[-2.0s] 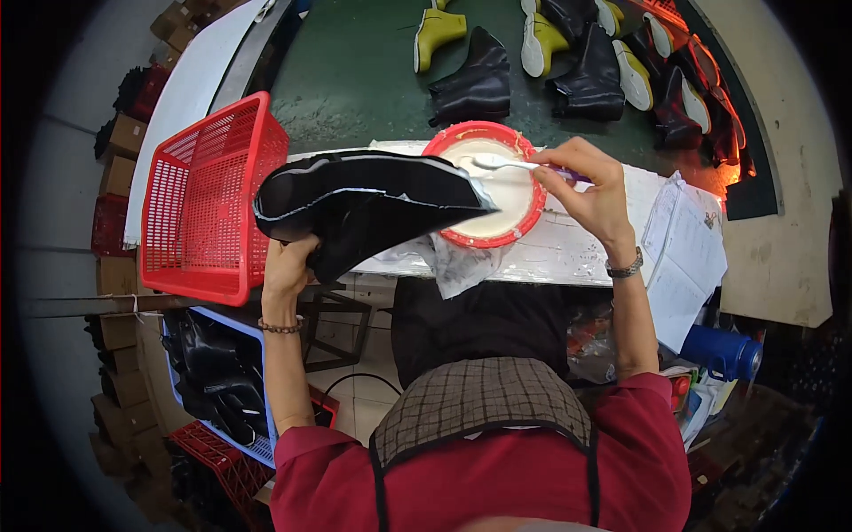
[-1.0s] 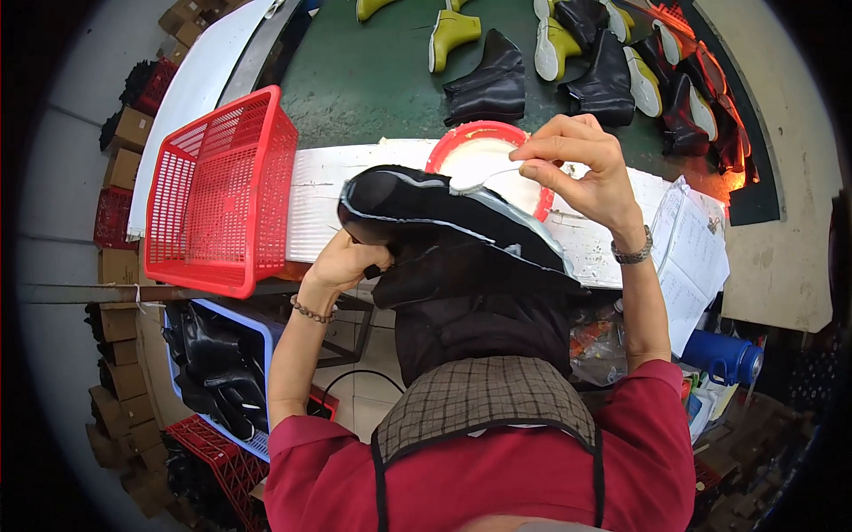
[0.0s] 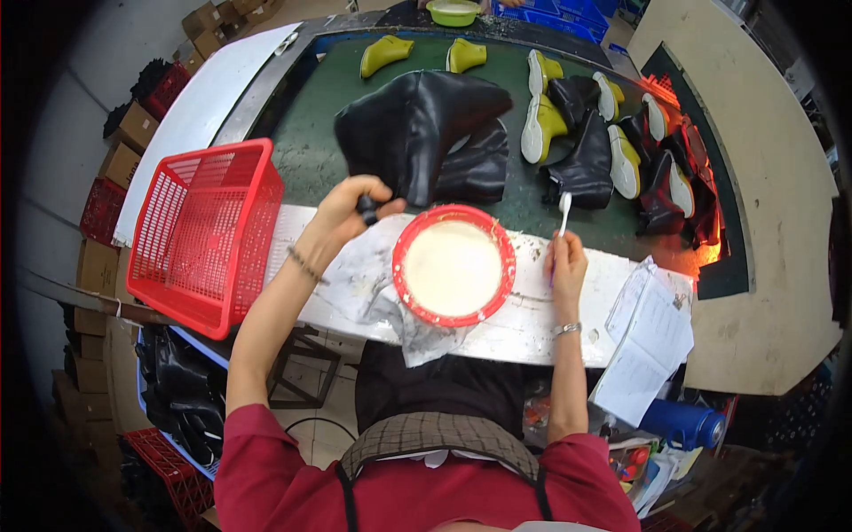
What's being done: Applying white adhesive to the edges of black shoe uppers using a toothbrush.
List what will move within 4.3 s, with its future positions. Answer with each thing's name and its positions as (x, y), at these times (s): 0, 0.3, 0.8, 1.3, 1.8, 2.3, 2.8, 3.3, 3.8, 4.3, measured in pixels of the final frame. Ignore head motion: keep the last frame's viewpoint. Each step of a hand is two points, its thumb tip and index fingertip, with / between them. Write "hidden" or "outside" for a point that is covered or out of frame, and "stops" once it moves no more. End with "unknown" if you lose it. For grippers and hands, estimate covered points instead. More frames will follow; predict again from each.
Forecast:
white and purple toothbrush: (562, 229) (558, 230) (551, 226) (553, 227) (549, 225) (557, 224) (505, 268) (502, 286) (526, 282) (501, 261)
black shoe upper: (419, 130) (453, 74) (480, 95) stops
black shoe upper: hidden hidden hidden (182, 376) (169, 375) (254, 316) (333, 273) (349, 264) (319, 263) (385, 344)
left hand: (380, 189)/(378, 189) (454, 99)/(447, 100) (366, 120)/(364, 83) (234, 413)/(195, 396) (171, 402)/(159, 393) (224, 274)/(236, 237) (366, 228)/(339, 175) (371, 275)/(334, 207) (307, 232)/(292, 200) (431, 344)/(454, 348)
right hand: (560, 237)/(552, 236) (554, 243)/(549, 242) (547, 240)/(543, 238) (549, 239)/(546, 237) (546, 239)/(543, 238) (555, 238)/(550, 235) (513, 273)/(514, 265) (509, 292)/(511, 281) (526, 298)/(532, 278) (464, 318)/(472, 252)

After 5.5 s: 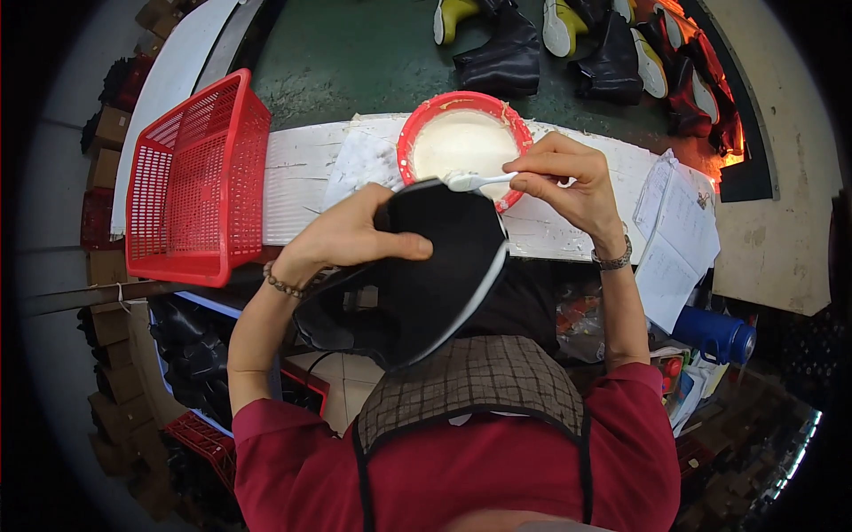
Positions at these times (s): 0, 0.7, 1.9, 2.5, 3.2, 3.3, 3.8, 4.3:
white and purple toothbrush: (503, 178) (524, 163) (551, 160) (551, 160) (530, 143) (511, 144) (497, 164) (484, 182)
black shoe upper: (413, 273) (322, 157) (286, 149) (251, 181) (384, 166) (392, 178) (402, 156) (408, 123)
left hand: (425, 249)/(415, 221) (289, 131)/(282, 117) (300, 211)/(266, 162) (295, 237)/(266, 217) (373, 217)/(358, 169) (368, 216)/(363, 175) (392, 227)/(368, 160) (384, 198)/(368, 131)
right hand: (515, 183)/(510, 165) (536, 166)/(539, 158) (493, 233)/(490, 205) (398, 221)/(387, 203) (549, 155)/(547, 137) (535, 151)/(532, 141) (514, 171)/(513, 157) (502, 188)/(500, 170)

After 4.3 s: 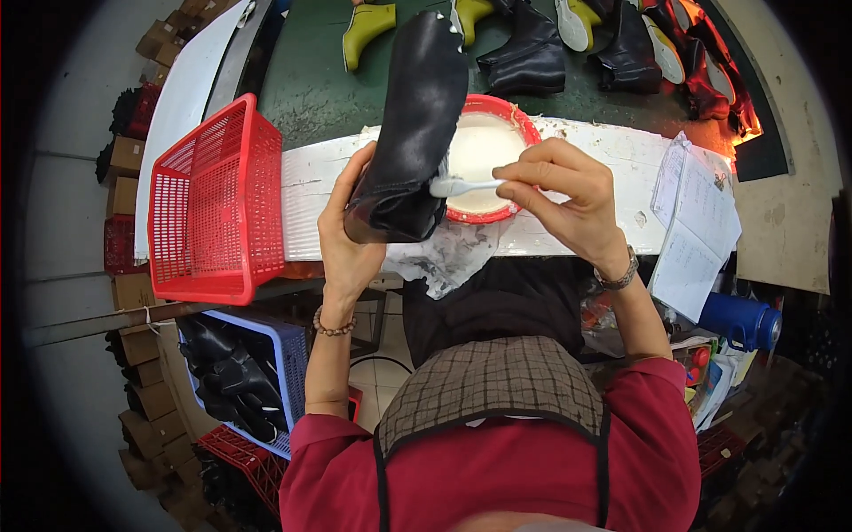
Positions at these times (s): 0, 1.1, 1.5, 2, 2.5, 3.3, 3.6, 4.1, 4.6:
white and purple toothbrush: (490, 185) (512, 125) (514, 140) (510, 142) (470, 119) (422, 126) (511, 53) (591, 121) (582, 116)
black shoe upper: (410, 133) (385, 207) (373, 202) (356, 201) (400, 223) (472, 261) (399, 167) (425, 39) (426, 46)
left hand: (394, 209)/(371, 145) (313, 274)/(339, 218) (296, 285)/(318, 227) (287, 294)/(295, 233) (306, 283)/(330, 222) (361, 271)/(408, 246) (334, 224)/(371, 191) (410, 48)/(422, 58) (218, 303)/(209, 283)
right hand: (509, 188)/(504, 171) (522, 127)/(517, 113) (526, 144)/(522, 134) (522, 146)/(516, 135) (494, 126)/(488, 111) (451, 119)/(440, 107) (528, 62)/(519, 54) (592, 134)/(585, 138) (584, 126)/(584, 143)

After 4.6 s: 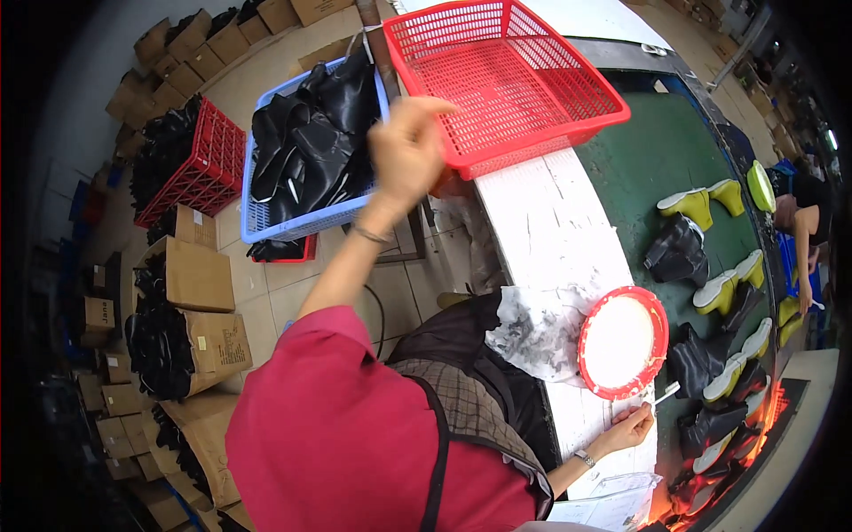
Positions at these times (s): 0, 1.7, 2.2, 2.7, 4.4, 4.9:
white and purple toothbrush: (658, 400) (620, 379) (619, 381) (619, 380) (624, 405) (624, 405)
right hand: (651, 405)/(637, 409) (638, 403)/(634, 407) (639, 405)/(625, 404) (639, 406)/(632, 402) (619, 408)/(641, 412) (592, 461)/(614, 471)

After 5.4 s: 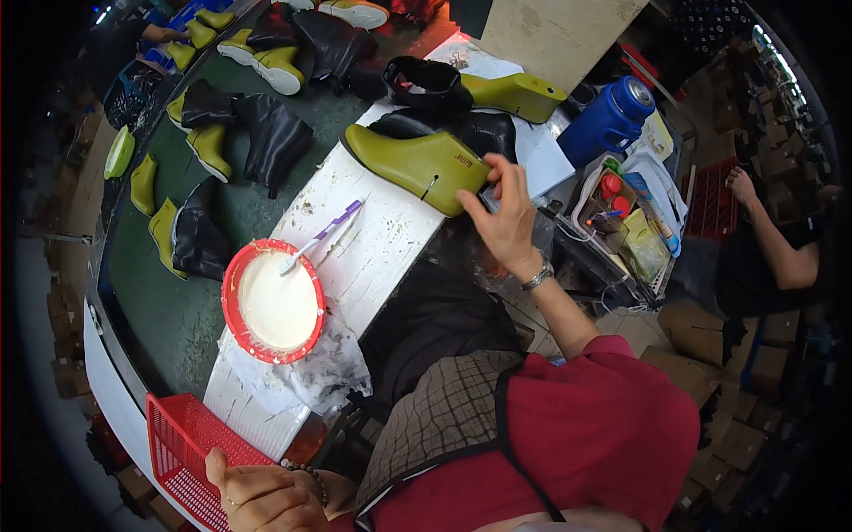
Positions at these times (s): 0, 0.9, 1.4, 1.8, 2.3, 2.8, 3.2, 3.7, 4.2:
yellow-green shoe last: (421, 165) (398, 180) (393, 185) (384, 155) (120, 352) (119, 404) (129, 421) (146, 426) (140, 425)
yellow-green shoe last: (513, 96) (513, 96) (506, 97) (515, 66) outside (124, 295) (108, 368) (132, 402) (132, 402)
left hand: outside/(311, 498) (324, 405)/(334, 416) (416, 211)/(441, 186) (386, 176)/(396, 145) (152, 381)/(132, 384) (133, 419)/(121, 416) (134, 420)/(126, 409) (142, 433)/(133, 421) (170, 428)/(161, 415)
right hand: (464, 195)/(488, 161) (462, 188)/(481, 152) (523, 109)/(531, 82) (544, 84)/(557, 67) outside (142, 251)/(117, 240) (108, 359)/(99, 342) (143, 385)/(133, 379) (102, 209)/(96, 202)

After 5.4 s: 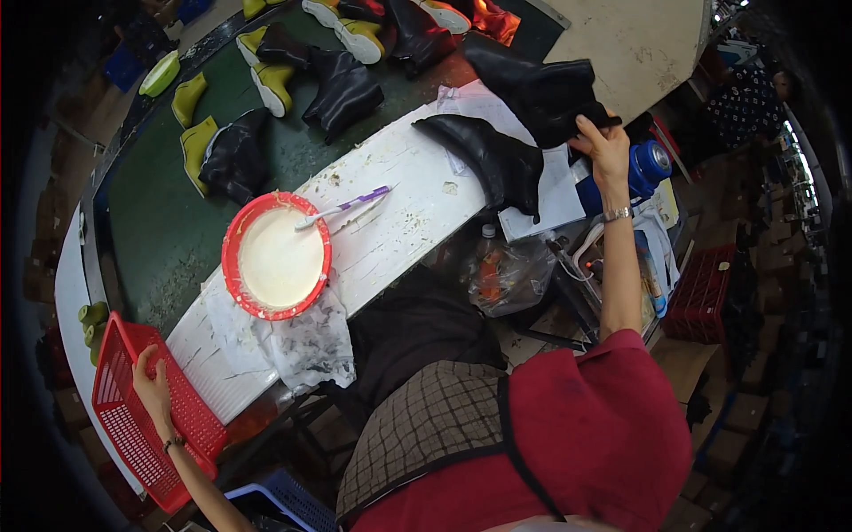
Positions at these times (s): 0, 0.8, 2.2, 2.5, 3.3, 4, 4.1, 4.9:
white and purple toothbrush: (343, 207) (343, 207) (343, 207) (343, 207) (343, 207) (343, 207) (335, 202) (347, 174)
black shoe upper: (539, 90) (439, 164) (459, 161) (453, 138) (447, 149) stops
black shoe upper: (490, 160) (490, 160) (483, 169) (475, 148) (446, 171) stops
left hand: (158, 364)/(153, 349) (172, 343)/(165, 323) (450, 187)/(455, 182) (471, 170)/(466, 163) (347, 310)/(349, 288) (238, 399)/(259, 401) (235, 437)/(256, 436) outside
right hand: (581, 117)/(589, 107) (483, 226)/(467, 210) (500, 223)/(491, 162) (496, 214)/(480, 160) (379, 209)/(362, 178) (378, 166)/(375, 160) (362, 185)/(356, 176) (360, 178)/(367, 189)

